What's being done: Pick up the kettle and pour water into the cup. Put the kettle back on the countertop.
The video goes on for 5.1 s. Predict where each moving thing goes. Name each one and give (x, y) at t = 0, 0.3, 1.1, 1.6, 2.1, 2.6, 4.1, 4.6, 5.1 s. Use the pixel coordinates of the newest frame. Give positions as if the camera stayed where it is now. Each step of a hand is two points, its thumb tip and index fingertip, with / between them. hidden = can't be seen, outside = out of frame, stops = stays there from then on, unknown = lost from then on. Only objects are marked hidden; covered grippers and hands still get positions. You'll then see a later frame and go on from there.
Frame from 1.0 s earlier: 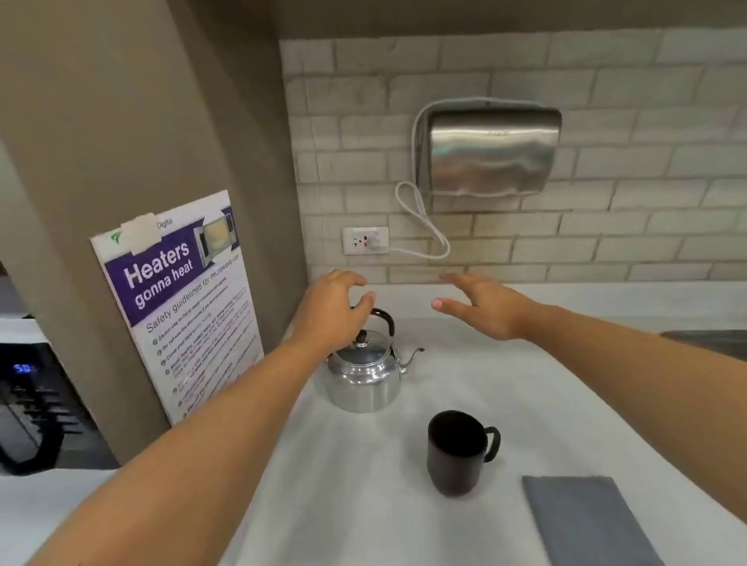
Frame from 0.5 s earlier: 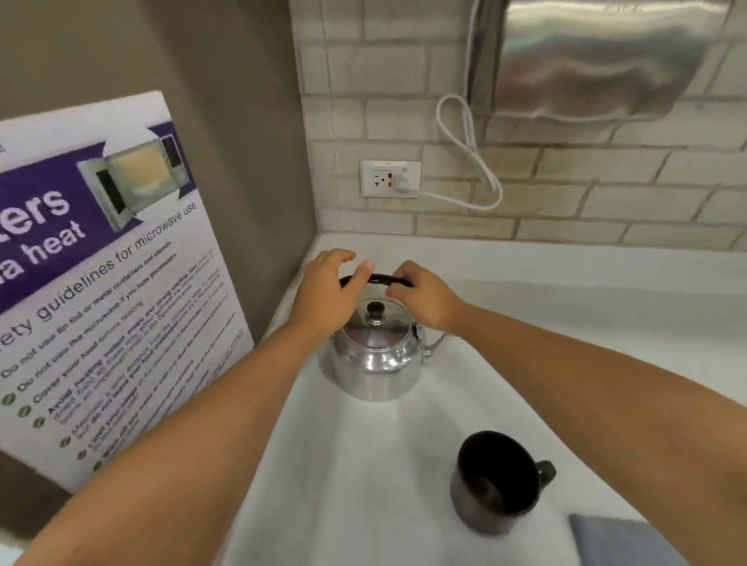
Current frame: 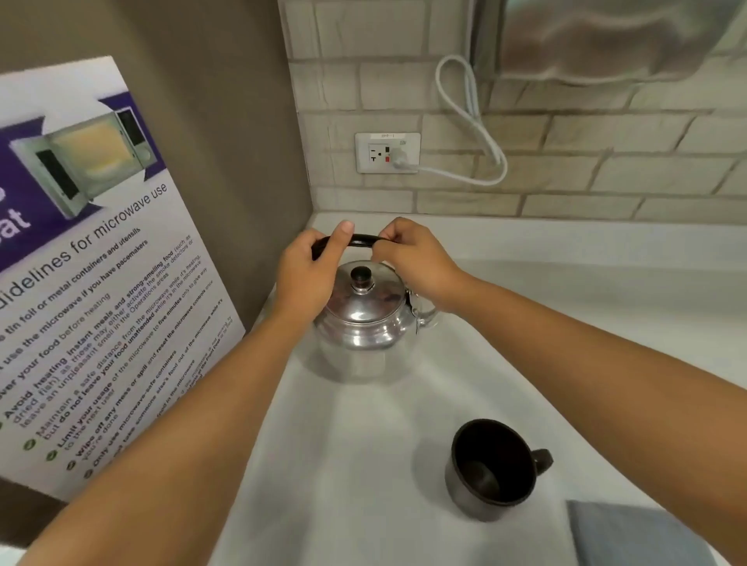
silver kettle with black handle: (364, 321) (344, 367) (339, 480) (357, 496) (350, 474) (331, 462) (369, 439) (371, 345) (377, 330)
left hand: (349, 221)/(336, 258) (341, 230)/(316, 279) (359, 304)/(318, 354) (426, 307)/(364, 359) (458, 299)/(385, 332) (464, 286)/(383, 311) (360, 231)/(319, 312) (356, 217)/(331, 266) (360, 241)/(343, 274)
right hand: (373, 253)/(380, 249) (422, 289)/(422, 269) (540, 429)/(539, 471) (539, 430)/(540, 474) (540, 433)/(545, 479) (540, 433)/(545, 478) (531, 429)/(534, 477) (468, 208)/(464, 236) (389, 258)/(394, 258)

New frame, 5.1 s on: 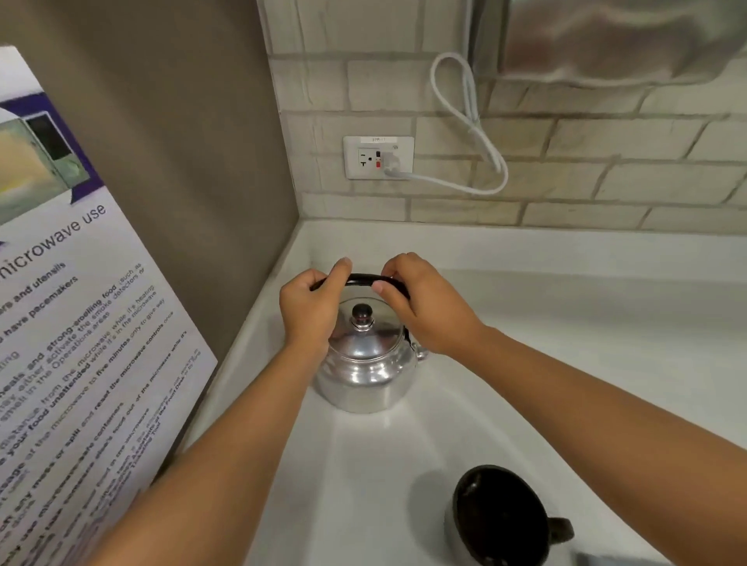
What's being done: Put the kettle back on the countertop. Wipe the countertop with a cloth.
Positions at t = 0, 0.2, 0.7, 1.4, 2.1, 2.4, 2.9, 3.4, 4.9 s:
gray folded cloth: (619, 560) (619, 560) (619, 560) (619, 560) (634, 437) (519, 395) outside outside (333, 560)
left hand: (346, 261)/(328, 299) (337, 251)/(333, 296) (361, 271)/(324, 292) (385, 407)/(367, 426) (413, 524)/(391, 477) (413, 522)/(391, 479) (415, 528)/(391, 481) (301, 562)/(311, 528) outside/(363, 551)
right hand: (378, 281)/(383, 279) (375, 273)/(379, 272) (376, 281)/(390, 299) (551, 406)/(541, 397) (596, 431)/(605, 395) (492, 406)/(481, 369) outside outside/(313, 533) outside/(581, 555)

